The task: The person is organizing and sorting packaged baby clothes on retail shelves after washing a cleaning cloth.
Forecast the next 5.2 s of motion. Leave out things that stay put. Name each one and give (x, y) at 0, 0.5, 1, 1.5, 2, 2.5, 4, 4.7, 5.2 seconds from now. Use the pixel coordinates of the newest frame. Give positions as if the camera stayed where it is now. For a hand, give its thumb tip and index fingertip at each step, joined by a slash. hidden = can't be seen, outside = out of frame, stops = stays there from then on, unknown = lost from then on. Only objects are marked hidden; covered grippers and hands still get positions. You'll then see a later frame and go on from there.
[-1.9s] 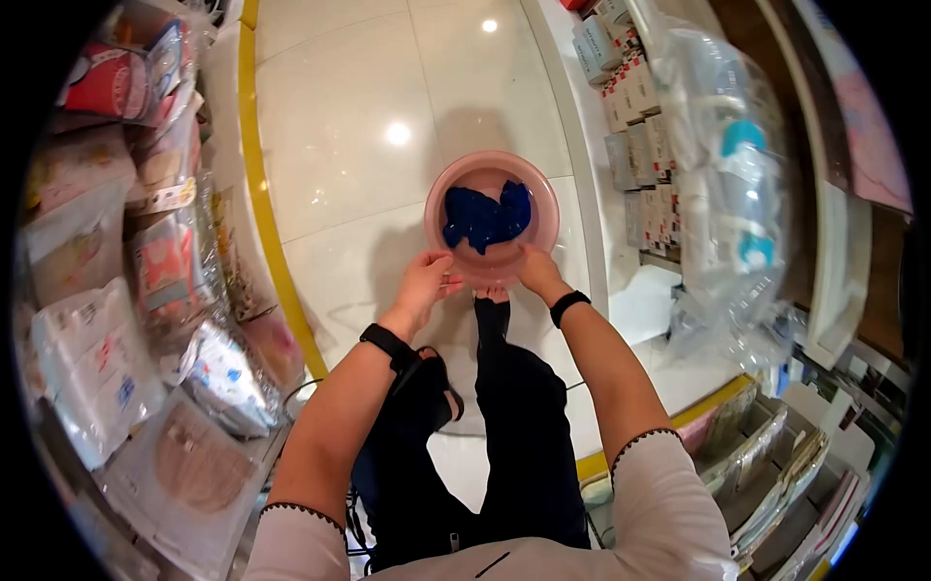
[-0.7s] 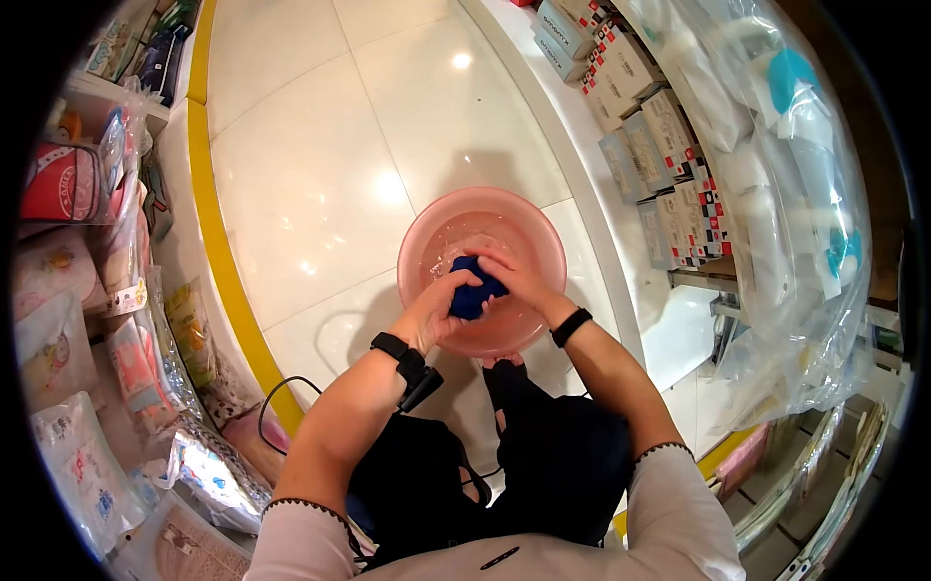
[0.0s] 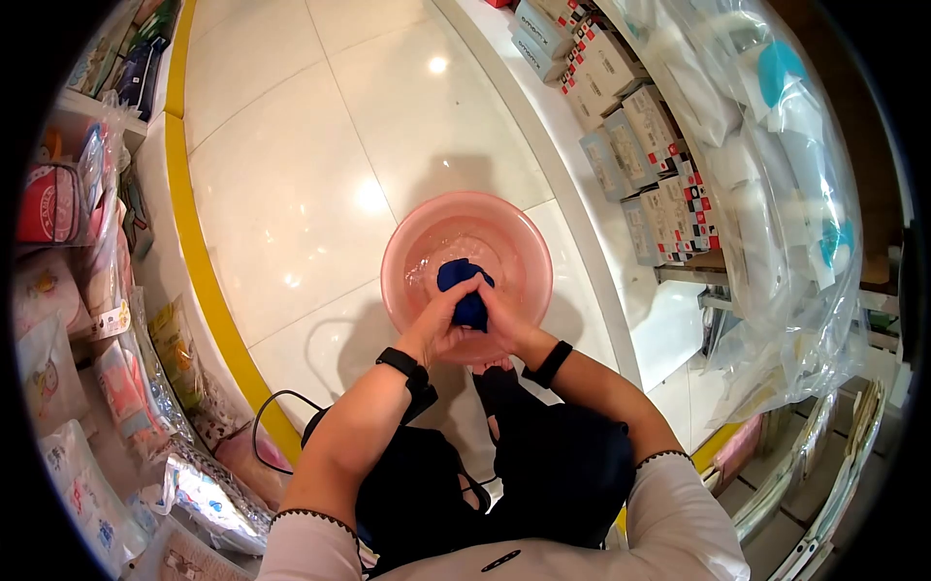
blue cleaning cloth: (465, 290) (471, 297) (470, 295) (471, 273) (437, 286) (454, 318) (477, 307) (484, 317) (454, 329)
left hand: (474, 283)/(481, 280) (494, 303)/(497, 296) (483, 321)/(475, 304) (465, 271)/(459, 266) (448, 273)/(456, 268) (475, 312)/(469, 293) (487, 327)/(467, 296) (499, 312)/(501, 295) (506, 357)/(506, 355)
right hand: (477, 276)/(461, 277) (462, 279)/(457, 260) (457, 284)/(466, 274) (474, 262)/(488, 245) (468, 273)/(467, 249) (437, 283)/(439, 270) (464, 268)/(460, 252) (485, 269)/(468, 265) (450, 318)/(460, 321)

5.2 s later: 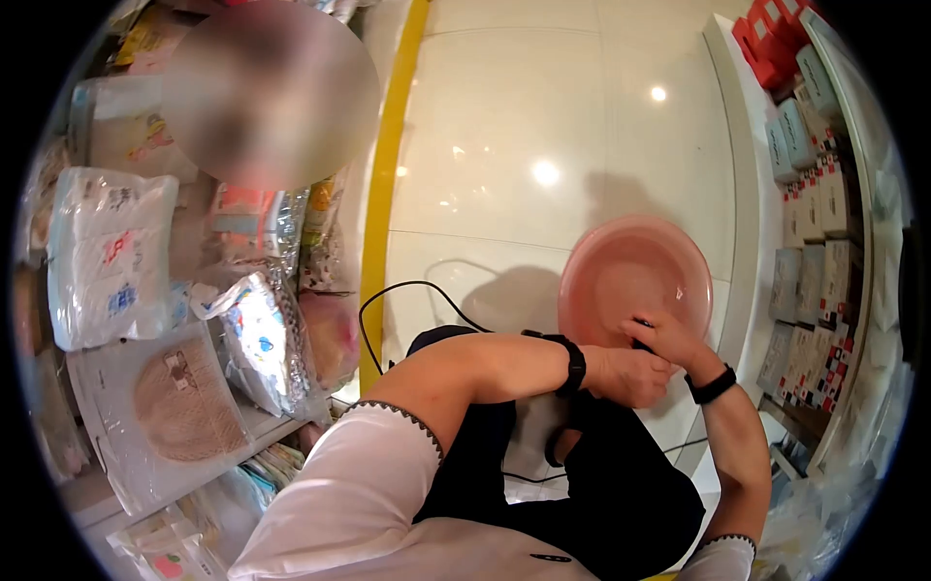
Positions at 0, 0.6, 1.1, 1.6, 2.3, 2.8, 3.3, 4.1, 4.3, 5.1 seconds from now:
blue cleaning cloth: (640, 340) (623, 328) (668, 349) (779, 564) hidden hidden hidden hidden hidden hidden
left hand: (642, 389)/(643, 387) (623, 373)/(642, 363) (649, 346)/(660, 332) outside unknown
right hand: (625, 327)/(627, 335) (616, 320)/(619, 324) (698, 325)/(680, 327) (776, 579)/(821, 535) unknown

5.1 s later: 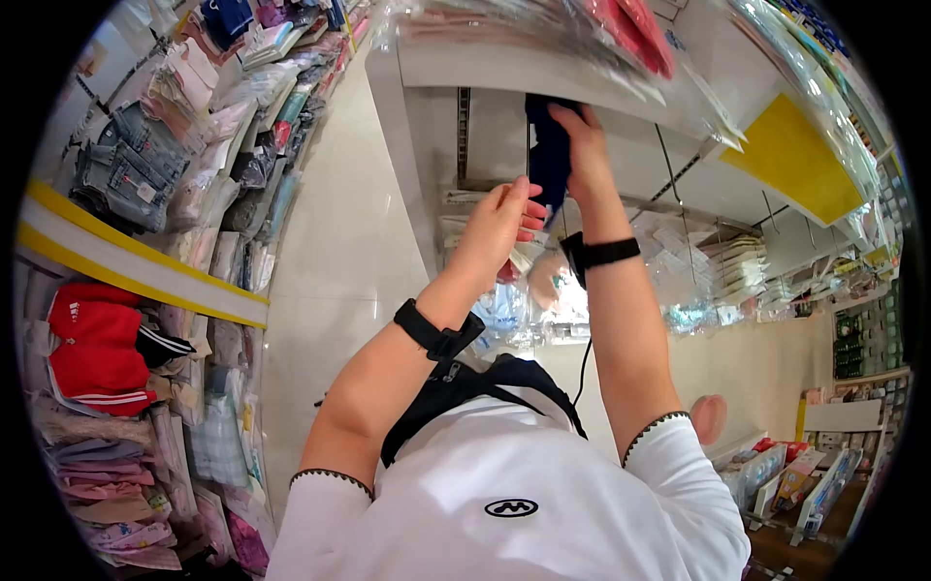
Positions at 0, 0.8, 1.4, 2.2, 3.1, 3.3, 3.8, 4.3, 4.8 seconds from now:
blue cleaning cloth: (548, 153) (663, 236) (666, 180) (625, 294) (567, 142) (543, 134) (603, 152) (593, 215) (664, 254)
left hand: (526, 182)/(538, 193) (586, 222)/(592, 235) (679, 205)/(678, 226) (621, 236)/(627, 248) (469, 273)/(481, 282) (473, 269)/(483, 278) (512, 263)/(520, 273) (565, 147)/(568, 156) (562, 125)/(569, 149)
right hand: (554, 108)/(553, 93) (701, 200)/(682, 185) (660, 135)/(660, 119) (644, 268)/(634, 249) (543, 84)/(540, 76) (560, 71)/(554, 59) (615, 86)/(612, 72) (627, 214)/(625, 183) (689, 252)/(691, 209)

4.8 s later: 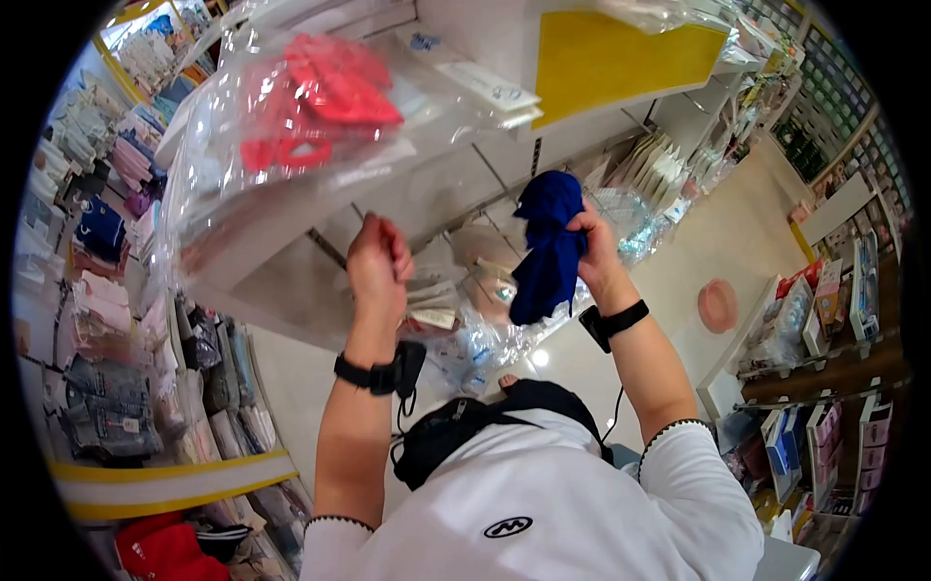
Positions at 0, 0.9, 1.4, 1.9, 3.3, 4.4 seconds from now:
blue cleaning cloth: (548, 247) (570, 148) (678, 213) (661, 169) (468, 407) (610, 343)
left hand: (372, 214)/(391, 232) (328, 266)/(356, 261) (506, 265)/(513, 269) (632, 123)/(642, 135) (505, 375)/(482, 379) (292, 113)/(304, 165)
right hand: (570, 230)/(550, 184) (554, 91)/(557, 84) (693, 207)/(683, 168) (674, 156)/(664, 138) (532, 317)/(517, 287) (630, 304)/(585, 300)

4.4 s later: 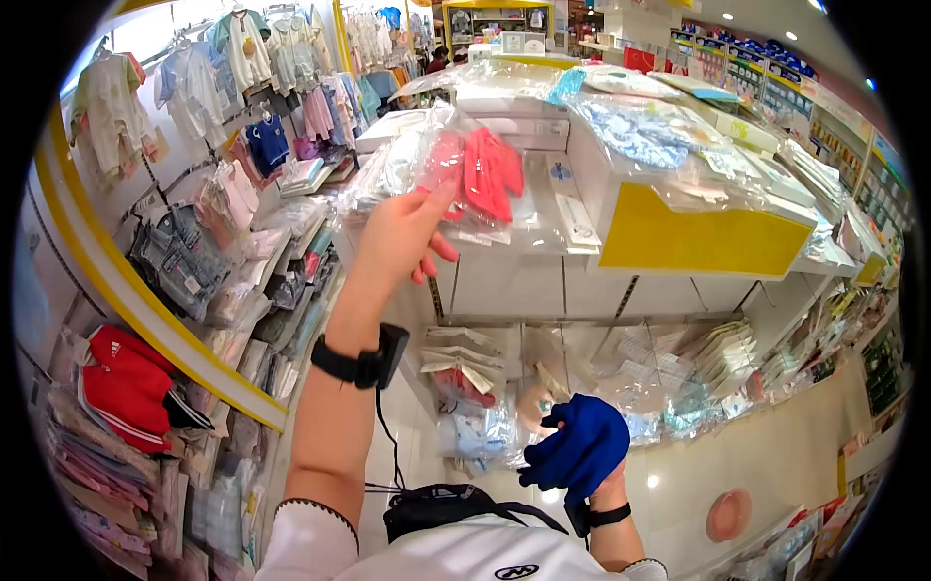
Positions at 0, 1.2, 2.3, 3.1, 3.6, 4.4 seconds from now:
blue cleaning cloth: (579, 444) (546, 425) (582, 458) (602, 445) (578, 466) (614, 436)
red baby garment in clear bag with white header: (492, 177) (489, 371) (506, 460) (555, 458) (557, 429) (567, 420)
left hand: (451, 185)/(446, 212) (395, 436)/(404, 421) (500, 431)/(502, 440) (578, 452)/(597, 454) (591, 454)/(566, 402) (596, 450)/(596, 430)
right hand: (609, 422)/(579, 403) (543, 404)/(536, 388) (569, 469)/(554, 440) (601, 425)/(588, 414) (580, 441)/(574, 418) (610, 431)/(600, 422)

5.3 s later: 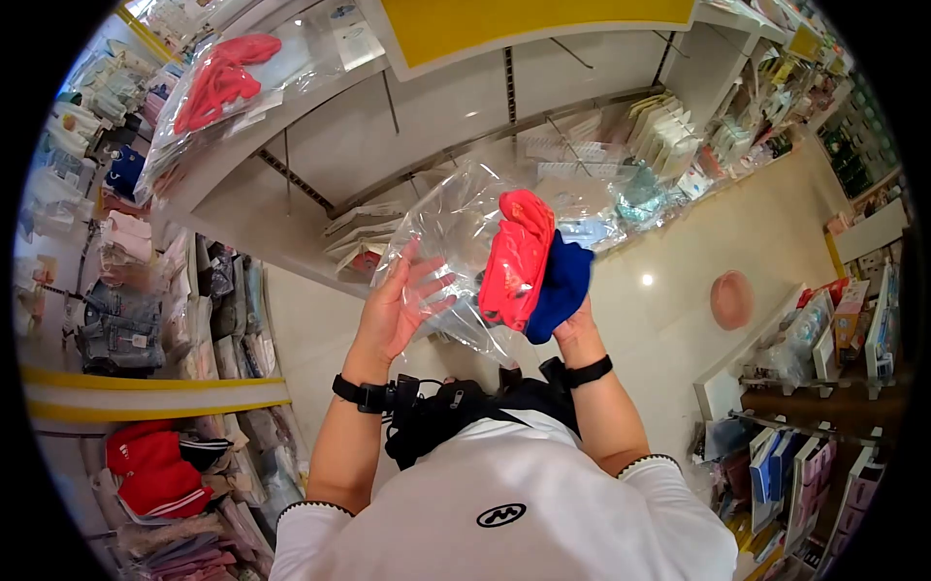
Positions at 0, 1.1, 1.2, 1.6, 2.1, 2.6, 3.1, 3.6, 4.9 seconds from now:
blue cleaning cloth: (561, 288) (525, 284) (529, 280) (507, 290) (522, 274) (514, 302) (487, 271) (446, 282) (475, 276)
red baby garment in clear bag with white header: (492, 261) (452, 262) (448, 263) (435, 284) (423, 267) (419, 293) (404, 322) (365, 318) (323, 214)
left hand: (400, 259)/(419, 240) (420, 295)/(421, 272) (415, 297)/(415, 275) (357, 292)/(393, 284) (339, 291)/(353, 269) (328, 315)/(340, 295) (349, 316)/(373, 312) (310, 305)/(325, 298) (267, 210)/(283, 204)
right hand: (566, 250)/(541, 236) (538, 246)/(517, 240) (524, 249)/(514, 249) (505, 267)/(501, 251) (520, 243)/(499, 232) (516, 271)/(503, 266) (464, 256)/(457, 238) (440, 245)/(431, 246) (494, 244)/(479, 241)

